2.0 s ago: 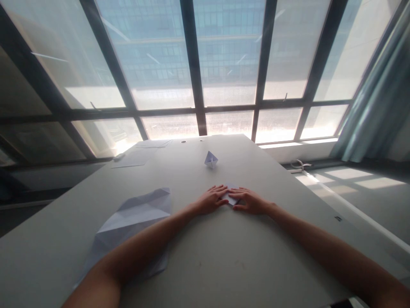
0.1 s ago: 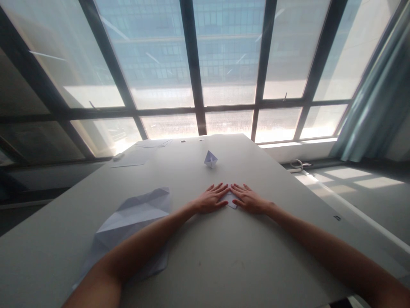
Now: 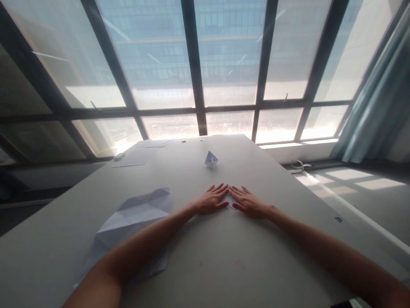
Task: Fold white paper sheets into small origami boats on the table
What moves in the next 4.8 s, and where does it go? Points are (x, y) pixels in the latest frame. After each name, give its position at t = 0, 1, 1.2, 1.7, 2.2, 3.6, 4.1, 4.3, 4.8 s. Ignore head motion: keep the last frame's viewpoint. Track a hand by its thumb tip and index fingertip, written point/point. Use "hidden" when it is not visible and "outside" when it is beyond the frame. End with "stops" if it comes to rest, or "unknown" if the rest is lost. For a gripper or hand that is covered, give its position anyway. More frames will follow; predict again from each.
white paper origami boat: (230, 199) (231, 197) (232, 197) (230, 198) (233, 198) (232, 189) (232, 189) (231, 185) (230, 190)
left hand: (229, 204)/(231, 188) (225, 194)/(224, 198) (225, 198)/(229, 193) (226, 198)/(232, 190) (228, 205)/(230, 189) (225, 188)/(225, 185) (226, 190)/(225, 182) (224, 187)/(226, 183) (222, 194)/(231, 190)
right hand: (232, 205)/(227, 189) (238, 195)/(235, 186) (238, 195)/(234, 188) (233, 202)/(228, 190) (240, 193)/(236, 188) (239, 187)/(237, 181) (239, 187)/(237, 183) (238, 187)/(238, 183) (241, 192)/(231, 188)

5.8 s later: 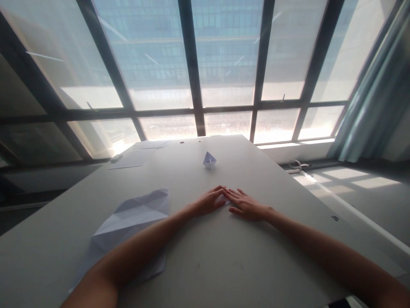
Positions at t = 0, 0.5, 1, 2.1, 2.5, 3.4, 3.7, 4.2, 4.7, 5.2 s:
left hand: (227, 202)/(230, 197) (227, 208)/(235, 198) (227, 205)/(234, 196) (226, 200)/(230, 195) (226, 201)/(230, 198) (227, 201)/(229, 198) (228, 204)/(229, 195) (226, 199)/(226, 198) (223, 194)/(227, 188) (224, 191)/(225, 194)
right hand: (229, 210)/(223, 192) (234, 196)/(235, 186) (244, 190)/(240, 180) (228, 206)/(227, 189) (234, 197)/(231, 187) (231, 200)/(233, 193) (231, 200)/(233, 193) (232, 198)/(234, 194) (236, 192)/(233, 189) (230, 200)/(224, 193)

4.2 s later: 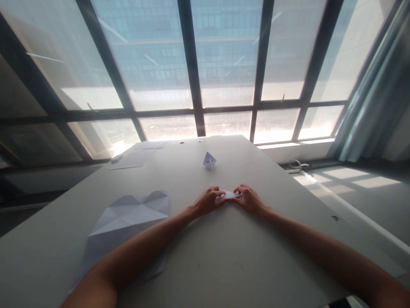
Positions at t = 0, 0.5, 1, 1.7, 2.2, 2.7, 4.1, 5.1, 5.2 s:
white paper origami boat: (229, 195) (229, 194) (225, 196) (225, 189) (222, 192) (224, 197) (222, 178) (217, 183) (219, 184)
left hand: (226, 199)/(226, 198) (223, 195)/(227, 188) (223, 191)/(225, 194) (226, 196)/(221, 182) (226, 193)/(223, 195) (225, 185)/(225, 195) (207, 172)/(211, 173) (219, 183)/(218, 182) (222, 188)/(222, 184)
right hand: (232, 199)/(234, 194) (236, 192)/(233, 189) (229, 200)/(224, 193) (229, 195)/(227, 184) (223, 194)/(226, 196) (221, 185)/(223, 192) (237, 171)/(236, 181) (222, 189)/(229, 195) (222, 191)/(231, 195)

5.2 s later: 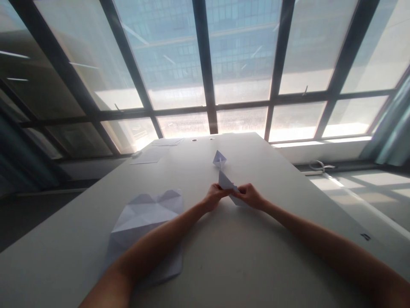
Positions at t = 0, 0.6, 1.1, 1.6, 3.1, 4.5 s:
white paper origami boat: (229, 187) (233, 199) (227, 182) (226, 182) (225, 184) (229, 182)
left hand: (233, 191)/(233, 187) (219, 174)/(221, 175) (226, 179)/(228, 181) (229, 183)/(229, 184) (223, 178)/(224, 179) (226, 178)/(229, 181)
right hand: (232, 194)/(242, 199) (232, 201)/(239, 205) (230, 196)/(233, 201) (230, 196)/(235, 202) (230, 197)/(234, 201) (235, 194)/(229, 188)

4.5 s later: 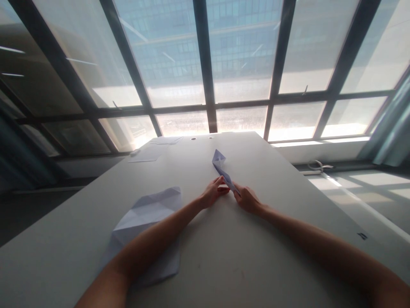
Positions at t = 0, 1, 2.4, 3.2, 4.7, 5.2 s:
white paper origami boat: (227, 181) (231, 189) (232, 187) (232, 187) (235, 156) (235, 158)
left hand: (224, 177)/(228, 180) (230, 190)/(232, 190) (229, 190)/(233, 186) (226, 188)/(227, 183) (215, 180)/(217, 177) (216, 185)/(217, 178)
right hand: (233, 192)/(228, 186) (234, 188)/(237, 190) (235, 187)/(237, 186) (239, 187)/(239, 183) (235, 155)/(238, 155) (234, 157)/(236, 156)

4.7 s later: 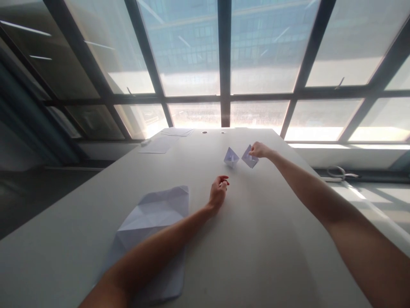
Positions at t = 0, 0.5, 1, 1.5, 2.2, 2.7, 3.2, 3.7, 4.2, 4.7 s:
creased white paper sheet: (154, 228) (154, 228) (154, 228) (154, 228) (154, 228) (147, 250) (174, 227) (246, 215) (253, 219) (251, 221)
left hand: (227, 183)/(229, 178) (227, 188)/(229, 180) (223, 178)/(225, 172) (187, 201)/(180, 203) (192, 207)/(183, 210) (181, 205)/(176, 211) (158, 189)/(163, 186) (188, 212)/(192, 193) (245, 199)/(248, 192) (247, 200)/(244, 185)
right hand: (250, 155)/(253, 156) (248, 156)/(250, 156) (246, 143)/(248, 147) (206, 196)/(203, 198) (196, 203)/(190, 205) (178, 217)/(180, 217) (198, 189)/(198, 195) (260, 188)/(259, 194) (270, 197)/(273, 202) (242, 192)/(243, 183)

